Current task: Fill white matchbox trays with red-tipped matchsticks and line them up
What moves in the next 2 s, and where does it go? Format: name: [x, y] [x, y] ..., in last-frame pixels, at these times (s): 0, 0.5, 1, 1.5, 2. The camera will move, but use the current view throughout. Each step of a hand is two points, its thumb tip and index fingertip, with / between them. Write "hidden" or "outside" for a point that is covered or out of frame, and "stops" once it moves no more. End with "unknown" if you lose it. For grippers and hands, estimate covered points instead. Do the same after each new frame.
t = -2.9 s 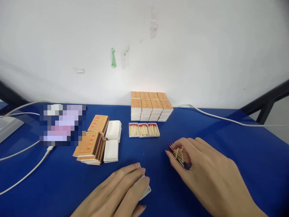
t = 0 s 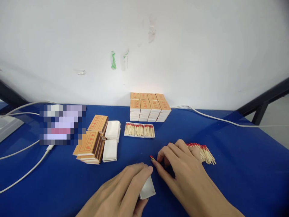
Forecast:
right hand: [157, 157]/[162, 166] [158, 155]/[162, 164] [160, 152]/[166, 164] [158, 153]/[163, 162] [157, 153]/[164, 163]

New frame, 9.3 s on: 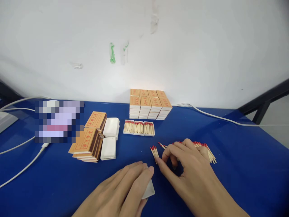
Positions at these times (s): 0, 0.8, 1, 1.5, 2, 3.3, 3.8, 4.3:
empty white matchbox tray: [149, 189] [145, 185] [145, 185] [143, 183] [143, 183] [143, 183] [144, 185] [145, 189]
red-tipped matchstick: hidden hidden hidden hidden [166, 149] [166, 198] stops
left hand: [140, 191]/[148, 171] [132, 196]/[151, 167] [144, 196]/[156, 168] [133, 185]/[162, 170] [134, 186]/[160, 166] [148, 201]/[159, 160] [140, 183]/[150, 165] [140, 197]/[156, 169]
right hand: [157, 152]/[169, 167] [167, 149]/[169, 158] [165, 148]/[168, 159] [162, 149]/[165, 157] [165, 148]/[164, 150] [163, 149]/[167, 166] [166, 155]/[171, 160] [164, 153]/[167, 164]

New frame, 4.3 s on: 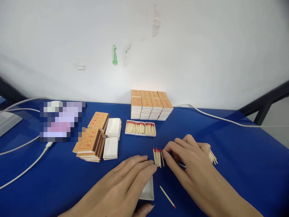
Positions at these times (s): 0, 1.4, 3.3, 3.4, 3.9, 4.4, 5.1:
empty white matchbox tray: [147, 188] [145, 185] [148, 182] [147, 182] [146, 183] [145, 183] [146, 188]
red-tipped matchstick: [168, 197] [162, 177] [184, 165] hidden hidden hidden [177, 171]
red-tipped matchstick: hidden hidden hidden [165, 193] [165, 159] hidden hidden
left hand: [142, 197]/[158, 169] [128, 168]/[137, 162] [149, 187]/[150, 162] [150, 187]/[151, 161] [145, 185]/[150, 163] [142, 186]/[151, 163] [150, 214]/[159, 164]
right hand: [166, 153]/[169, 164] [173, 176]/[168, 183] unknown

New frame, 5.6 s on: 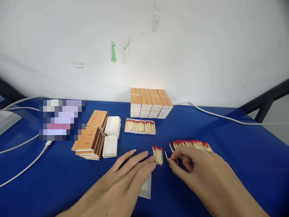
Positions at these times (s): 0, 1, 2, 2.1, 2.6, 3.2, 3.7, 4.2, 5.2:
empty white matchbox tray: [146, 186] [142, 180] [143, 179] [141, 179] [142, 182] [141, 181] [142, 181] stops
red-tipped matchstick: hidden hidden [174, 153] [173, 153] [172, 153] [169, 150] [163, 152] hidden hidden
left hand: [134, 195]/[160, 167] outside/[160, 177] outside/[166, 166] outside/[163, 167] outside/[160, 166] [151, 190]/[156, 171] [146, 188]/[154, 173] [145, 185]/[156, 172] [140, 182]/[153, 168]
right hand: [169, 157]/[175, 166] [171, 149]/[164, 145] [177, 146]/[178, 152] [177, 150]/[180, 156] [175, 150]/[178, 155] [174, 150]/[179, 157] [165, 145]/[173, 160] [174, 150]/[176, 157] [169, 146]/[162, 146]

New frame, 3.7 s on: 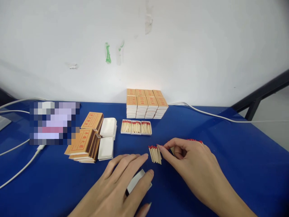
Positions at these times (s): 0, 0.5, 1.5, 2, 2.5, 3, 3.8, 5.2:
empty white matchbox tray: [138, 183] [138, 183] [138, 185] [139, 185] [139, 187] stops
left hand: [142, 189]/[151, 174] [141, 186]/[152, 173] [137, 184]/[149, 168] [137, 188]/[150, 170] [135, 191]/[148, 169] [136, 200]/[151, 173] [131, 195]/[150, 175] [133, 193]/[151, 174]
right hand: [161, 145]/[169, 160] [170, 150]/[172, 156] [165, 146]/[159, 147] [164, 146]/[155, 146] [171, 141]/[166, 141] [176, 147]/[174, 153] [157, 149]/[165, 162] [161, 148]/[165, 156]

